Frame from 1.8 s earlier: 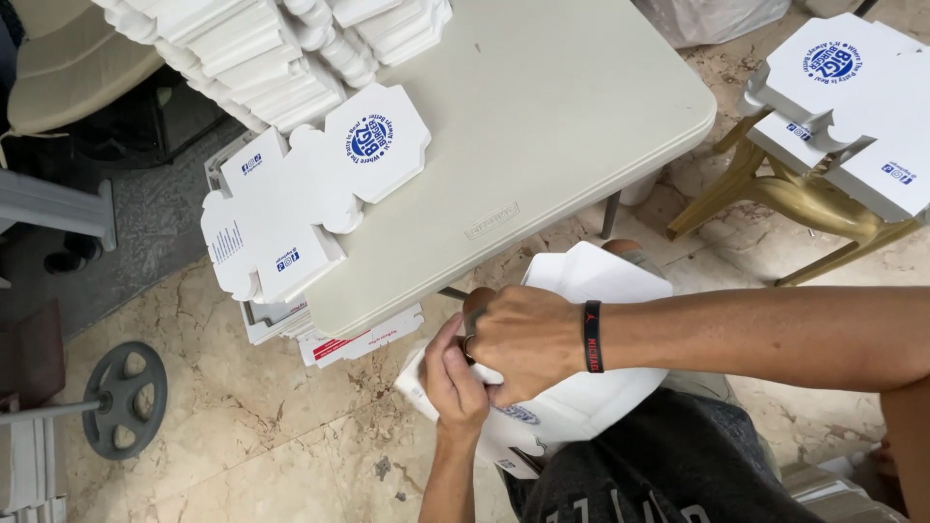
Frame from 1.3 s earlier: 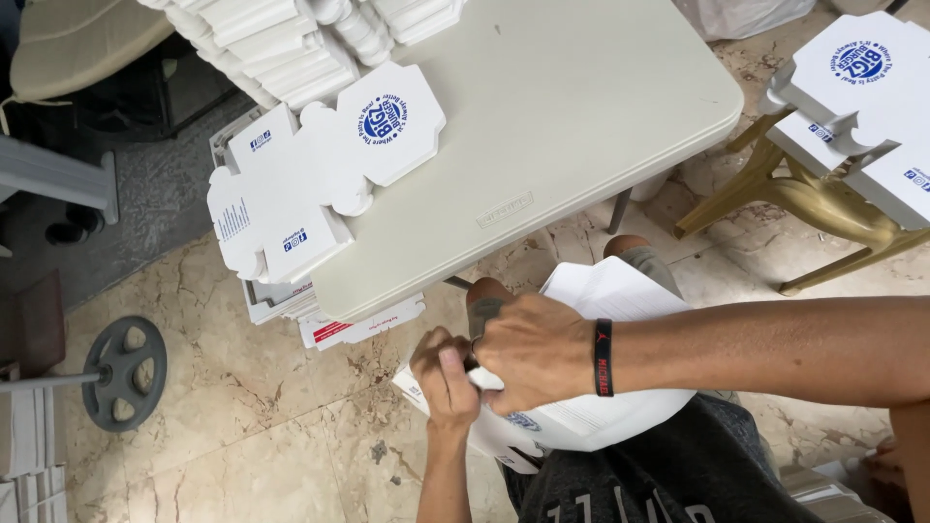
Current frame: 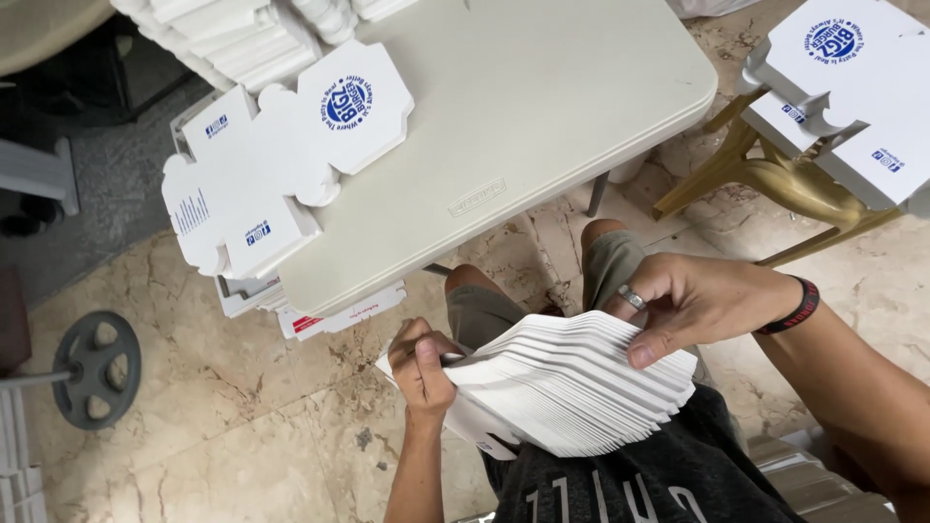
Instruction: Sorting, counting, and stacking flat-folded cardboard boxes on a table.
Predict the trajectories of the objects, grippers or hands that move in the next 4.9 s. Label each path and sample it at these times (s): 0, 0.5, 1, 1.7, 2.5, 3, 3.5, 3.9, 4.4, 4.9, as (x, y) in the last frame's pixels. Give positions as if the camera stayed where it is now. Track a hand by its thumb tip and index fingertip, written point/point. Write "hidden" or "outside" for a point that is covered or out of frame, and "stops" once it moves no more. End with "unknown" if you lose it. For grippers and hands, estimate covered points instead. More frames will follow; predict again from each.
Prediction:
thick stack of flat white burger boxes: (552, 381) (563, 382) (564, 375) (559, 374) (542, 344) (546, 345) (541, 342) stops
left hand: (423, 340)/(458, 356) (428, 345)/(462, 364) (433, 339)/(469, 352) (425, 343)/(458, 361) (411, 311)/(448, 336) (416, 307)/(451, 336) (413, 311)/(450, 337) (417, 311)/(448, 335) stops
right hand: (632, 368)/(603, 366) (637, 362)/(621, 366) (622, 373)/(574, 323) (601, 323)/(551, 276) (571, 307)/(545, 276) (582, 283)/(543, 276) (568, 331)/(538, 288) (568, 296)/(529, 262) (562, 338)/(534, 272) (570, 334)/(534, 274)

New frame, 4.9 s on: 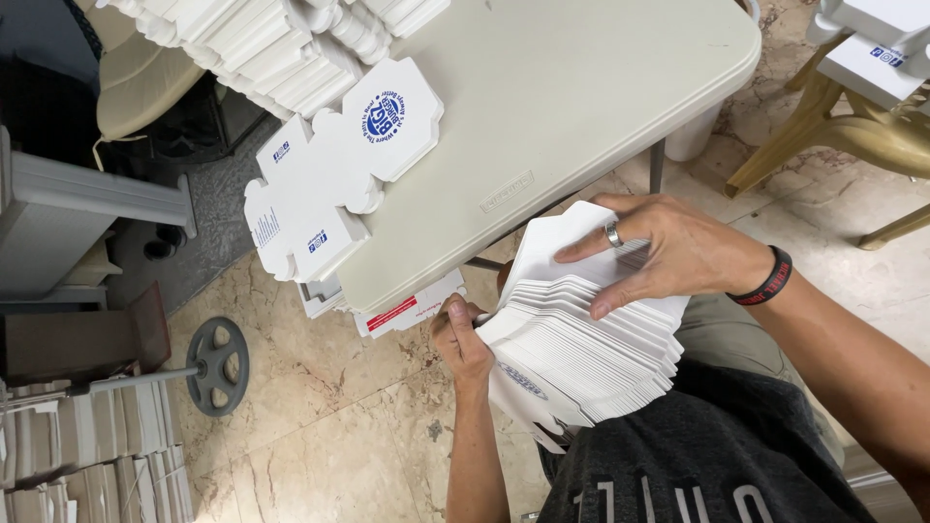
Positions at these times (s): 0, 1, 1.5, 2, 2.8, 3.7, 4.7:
right hand: (598, 320)/(559, 262) (589, 324)/(550, 269) (589, 272)/(544, 255) (589, 334)/(549, 277) (592, 323)/(550, 279) (589, 353)/(547, 298) (573, 362)/(539, 304)

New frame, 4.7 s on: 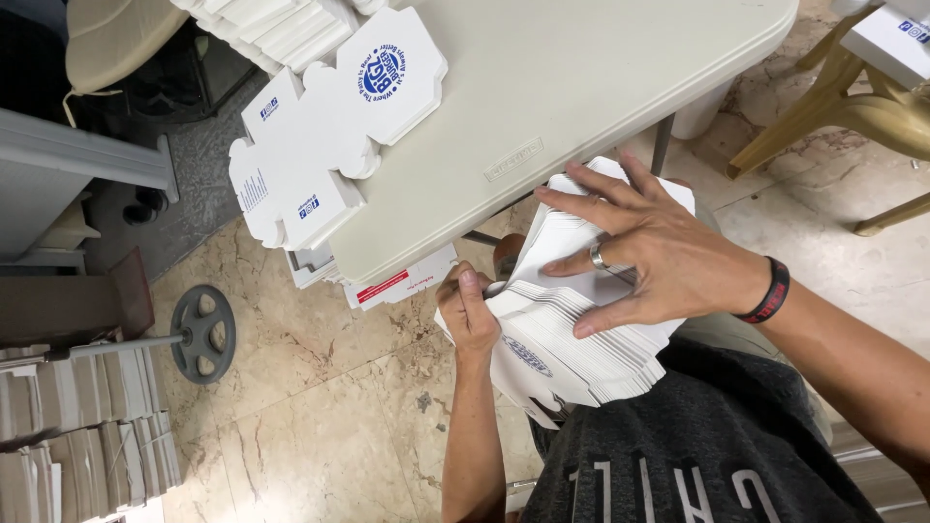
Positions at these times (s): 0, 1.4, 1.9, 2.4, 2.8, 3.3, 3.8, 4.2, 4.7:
left hand: (468, 275)/(495, 297) (473, 282)/(497, 307) (473, 284)/(497, 307) (476, 279)/(502, 302) (478, 286)/(501, 309) (478, 285)/(500, 310) (479, 281)/(508, 294) (481, 287)/(504, 310) (481, 289)/(504, 312)
right hand: (581, 339)/(548, 278) (587, 348)/(550, 290) (576, 297)/(534, 273) (578, 370)/(544, 291) (583, 361)/(549, 294) (575, 314)/(543, 280) (582, 382)/(548, 294) (580, 368)/(546, 302) (573, 332)/(546, 274)

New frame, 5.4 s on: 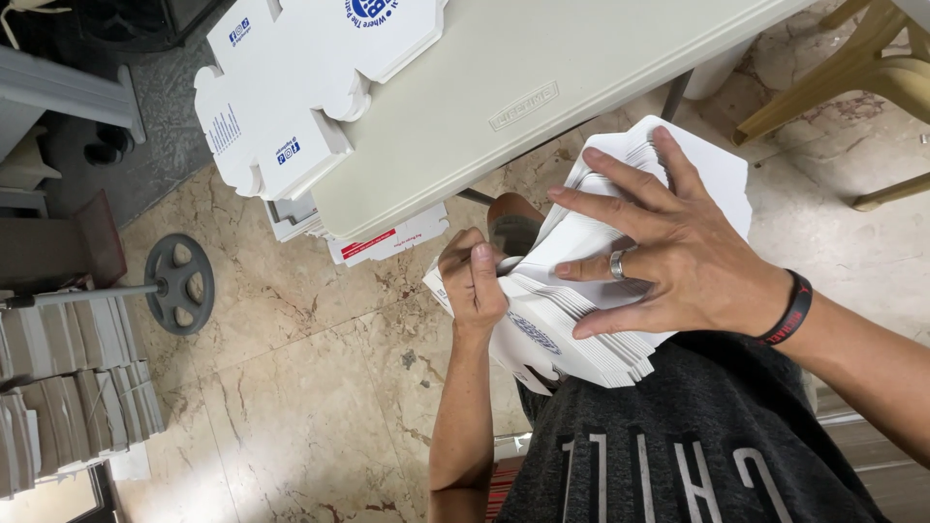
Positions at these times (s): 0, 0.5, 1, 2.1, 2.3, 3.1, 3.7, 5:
right hand: (571, 341)/(550, 274) (579, 338)/(551, 276) (579, 280)/(546, 268) (572, 330)/(549, 277) (582, 274)/(542, 262) (573, 341)/(547, 288) (568, 293)/(542, 278) (570, 295)/(535, 282)

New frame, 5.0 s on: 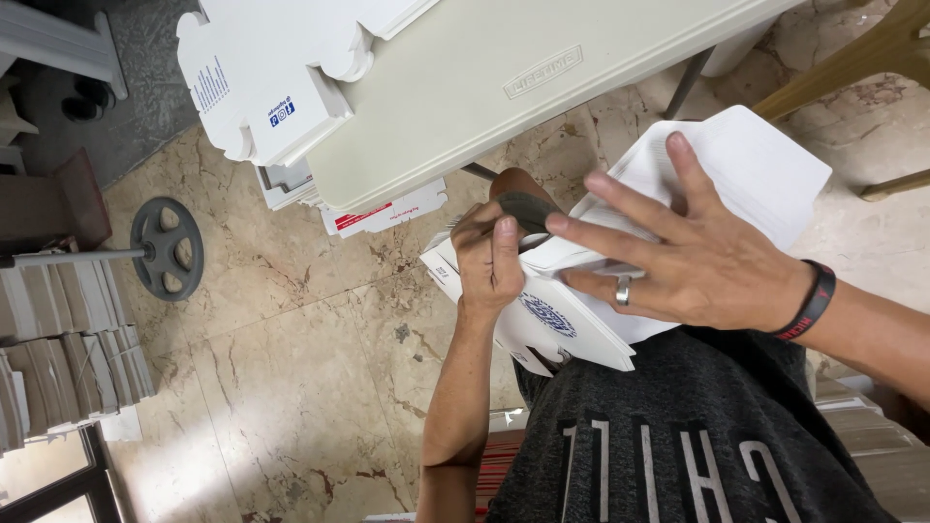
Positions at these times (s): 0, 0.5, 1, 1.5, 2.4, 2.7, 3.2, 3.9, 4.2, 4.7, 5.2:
thick stack of flat white burger boxes: (599, 259) (597, 253) (595, 250) (599, 245) (658, 266) (692, 254) (576, 248) (576, 248) (576, 248) (646, 239) (689, 235)
thin batch of flat white burger boxes: hidden hidden hidden hidden (593, 238) (593, 251) (405, 185) (329, 18) hidden hidden hidden
left hand: (508, 222)/(526, 248) (511, 223)/(526, 249) (510, 226)/(522, 256) (509, 225)/(523, 251) (722, 117)/(675, 163) (628, 220)/(607, 168) (234, 259)/(224, 207) (443, 245)/(454, 240) (469, 186)/(441, 198) (530, 228)/(512, 224) (570, 212)/(521, 199)
right hand: (585, 279)/(553, 265) (583, 329)/(556, 276) (588, 324)/(549, 275) (583, 308)/(551, 269) (697, 194)/(714, 186) (728, 205)/(734, 199) outside outside outside (863, 125)/(876, 133) (846, 139)/(852, 122)

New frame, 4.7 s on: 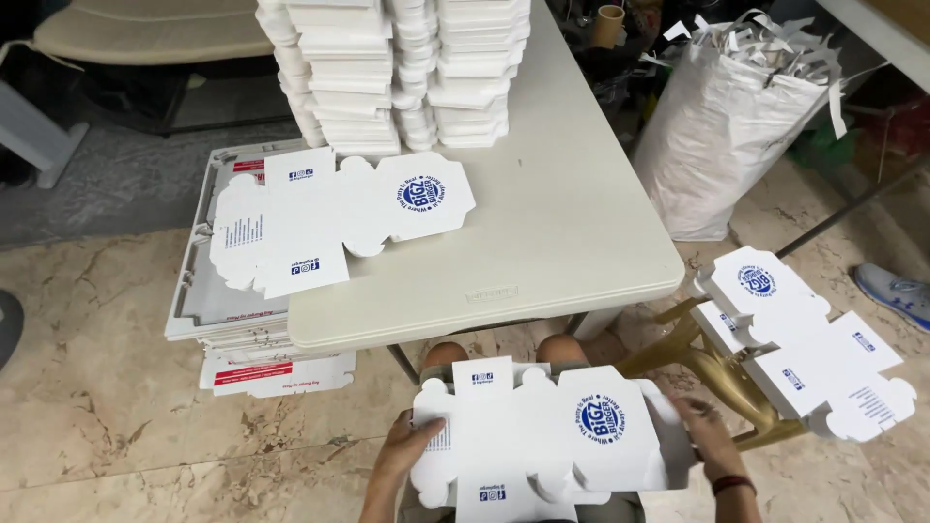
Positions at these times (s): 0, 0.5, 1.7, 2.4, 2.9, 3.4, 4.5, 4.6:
thick stack of flat white burger boxes: (545, 433) (575, 439) (694, 448) (631, 228) (605, 210) stops
left hand: (444, 417)/(425, 412) (478, 411)/(437, 392) (542, 434)/(518, 391) (521, 412)/(519, 411) (433, 373)/(430, 371) (430, 375)/(422, 380) (267, 227)/(223, 229) (265, 228)/(223, 229)
right hand: (669, 387)/(677, 399) (661, 392)/(663, 386) (767, 489)/(788, 473) (717, 270)/(734, 281) (701, 358)/(709, 347) unknown

